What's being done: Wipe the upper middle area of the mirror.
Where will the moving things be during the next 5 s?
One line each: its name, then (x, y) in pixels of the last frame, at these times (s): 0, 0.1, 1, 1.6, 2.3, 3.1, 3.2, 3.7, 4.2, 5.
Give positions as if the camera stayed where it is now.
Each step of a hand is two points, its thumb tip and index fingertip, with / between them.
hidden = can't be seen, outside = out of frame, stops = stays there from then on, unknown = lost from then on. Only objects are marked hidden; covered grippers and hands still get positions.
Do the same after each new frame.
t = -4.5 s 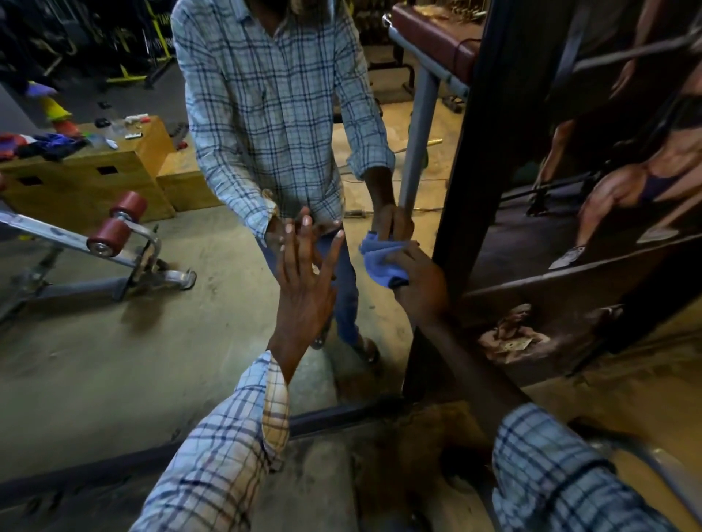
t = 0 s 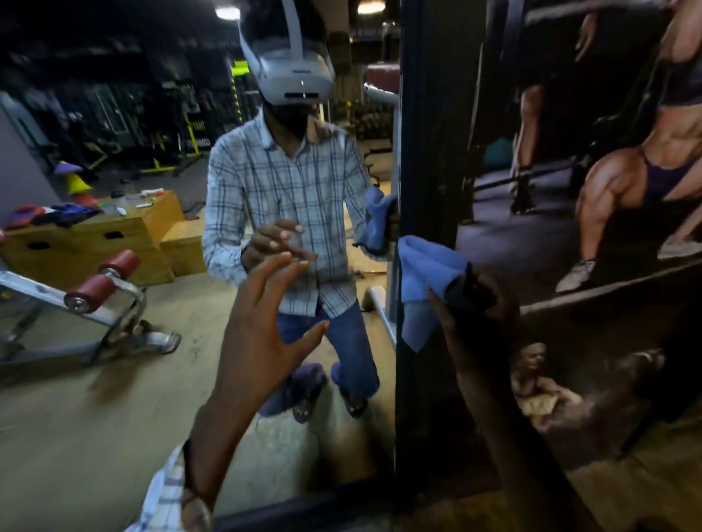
blue cloth: hidden (425, 291) (326, 270) (364, 205) (347, 307) (278, 309) (293, 281) (290, 219) (232, 288) (247, 301)
left hand: (323, 321)/(303, 267) (324, 330)/(306, 281) (294, 319)/(250, 255) (275, 331)/(237, 274) (273, 334)/(235, 281) (243, 341)/(202, 290) (242, 341)/(201, 290) (241, 338)/(199, 285) (219, 353)/(174, 297) (158, 365)/(109, 312)

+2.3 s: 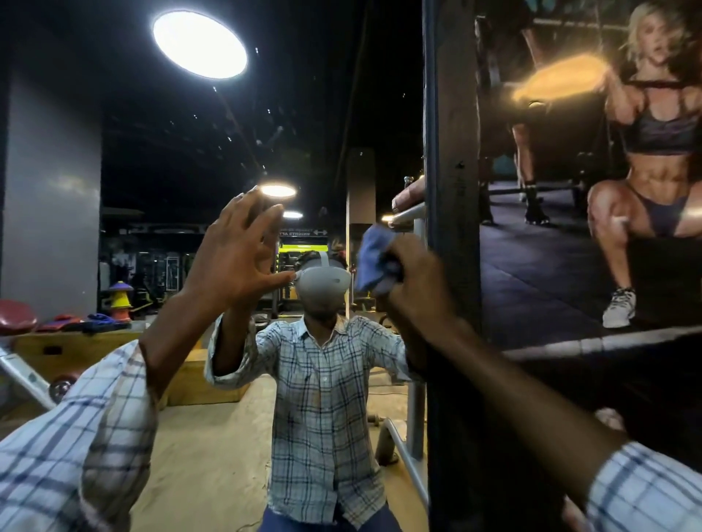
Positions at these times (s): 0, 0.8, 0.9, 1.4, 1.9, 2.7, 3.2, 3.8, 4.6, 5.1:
blue cloth: (375, 259) (309, 243) (329, 213) (337, 155) (277, 193) (282, 229) (183, 246) (221, 189) (210, 147) (130, 259)
left hand: (297, 278)/(279, 202) (264, 280)/(248, 204) (263, 280)/(248, 204) (262, 280)/(246, 203) (236, 288)/(221, 208) (170, 291)/(161, 211) (104, 287)/(94, 205) (64, 280)/(62, 202) (73, 285)/(66, 198) (74, 282)/(66, 198)
right hand: (377, 278)/(377, 257) (320, 267)/(310, 248) (335, 224)/(330, 206) (344, 166)/(339, 143) (283, 200)/(276, 194) (284, 240)/(291, 220) (186, 261)/(185, 239) (222, 198)/(228, 182) (212, 149)/(217, 132) (138, 278)/(117, 254)

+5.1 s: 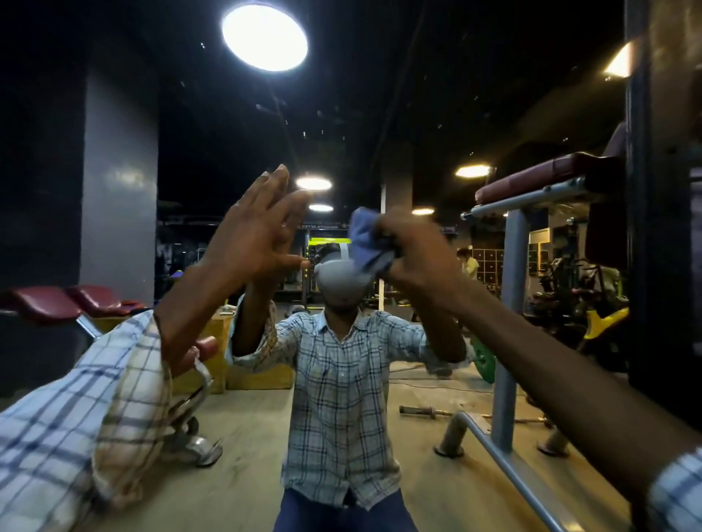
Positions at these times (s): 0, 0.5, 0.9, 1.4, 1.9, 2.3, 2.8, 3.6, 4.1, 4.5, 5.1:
blue cloth: (370, 241) (422, 217) (393, 212) (328, 208) (318, 137) (263, 181) (268, 278) (223, 256) (245, 200) (238, 171) (203, 155)
left hand: (308, 262)/(307, 183) (306, 260)/(306, 182) (308, 261)/(306, 185) (286, 265)/(275, 195) (225, 271)/(214, 197) (180, 276)/(164, 199) (179, 276)/(159, 197) (124, 279)/(113, 203) (121, 279)/(107, 201) (122, 281)/(111, 204) (114, 279)/(100, 197)
right hand: (371, 259)/(363, 236) (417, 234)/(429, 214) (394, 230)/(402, 202) (334, 223)/(327, 208) (325, 143)/(331, 124) (269, 189)/(272, 170) (268, 302)/(271, 272) (228, 270)/(234, 246) (249, 209)/(258, 191) (243, 182)/(248, 159) (206, 158)/(206, 138)

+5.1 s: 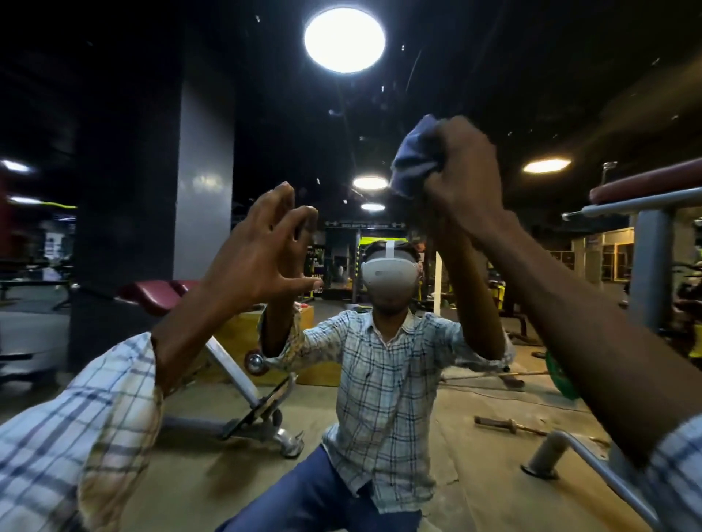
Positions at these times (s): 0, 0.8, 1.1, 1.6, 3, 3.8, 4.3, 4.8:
blue cloth: (418, 158) (340, 191) (365, 168) (265, 194) (267, 248) (223, 181) (175, 203) (166, 204)
left hand: (323, 284)/(312, 203) (254, 276)/(238, 197) (233, 277)/(217, 197) (229, 279)/(212, 196) (163, 292)/(150, 213) (115, 279)/(108, 200) (109, 276)/(105, 199) (119, 275)/(107, 199)
right hand: (424, 161)/(422, 141) (346, 204)/(343, 181) (368, 184)/(372, 159) (266, 204)/(270, 189) (267, 265)/(269, 241) (230, 189)/(231, 169) (179, 212)/(179, 195) (170, 215)/(163, 198)

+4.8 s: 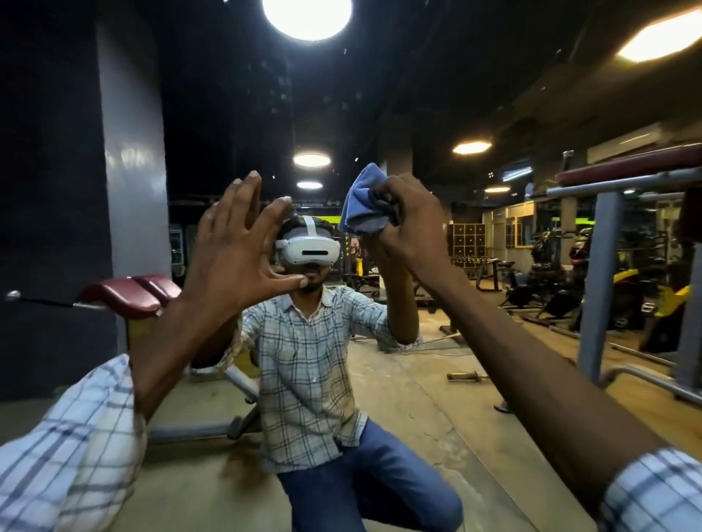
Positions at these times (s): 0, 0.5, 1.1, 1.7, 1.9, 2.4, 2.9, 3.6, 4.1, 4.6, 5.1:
blue cloth: (366, 201) (369, 205) (371, 183) (300, 210) (333, 172) (264, 256) (327, 241) (271, 211) (211, 184) (142, 249) (196, 274)
left hand: (308, 280)/(284, 194) (315, 281)/(288, 191) (310, 279)/(286, 192) (263, 292)/(240, 201) (245, 297)/(218, 205) (215, 309)/(187, 217) (189, 318)/(162, 227) (148, 329)/(124, 235) (118, 328)/(91, 231) (112, 330)/(86, 233) (77, 330)/(51, 235)
right hand: (363, 212)/(371, 195) (360, 217)/(366, 199) (369, 192)/(372, 176) (303, 225)/(300, 208) (331, 182)/(335, 163) (276, 270)/(266, 252) (330, 253)/(340, 232) (278, 221)/(280, 200) (219, 195)/(219, 173) (151, 262)/(146, 243) (187, 298)/(202, 276)

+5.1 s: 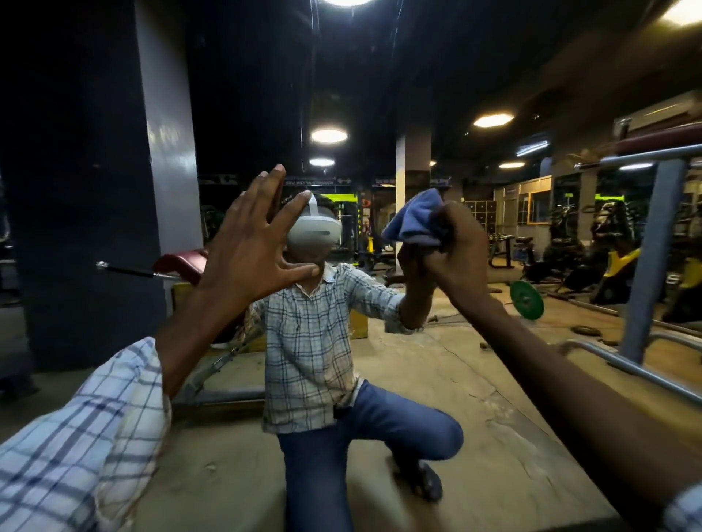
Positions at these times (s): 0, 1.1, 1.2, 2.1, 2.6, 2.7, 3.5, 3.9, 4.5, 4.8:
blue cloth: (417, 219) (355, 249) (378, 203) (368, 146) (286, 152) (271, 157) (266, 241) (250, 260) (220, 218) (231, 165)
left hand: (321, 268)/(301, 185) (323, 269)/(304, 187) (323, 268)/(305, 186) (244, 266)/(217, 177) (209, 271)/(178, 182) (204, 272)/(173, 183) (174, 290)/(138, 195) (168, 293)/(134, 199) (109, 279)/(72, 188) (72, 283)/(32, 191)
right hand: (409, 241)/(420, 221) (364, 273)/(358, 255) (384, 217)/(381, 198) (375, 153)/(380, 133) (284, 161)/(293, 145) (268, 167)/(279, 151) (267, 255)/(271, 234) (250, 279)/(256, 251) (218, 229)/(234, 211) (230, 174)/(245, 156)

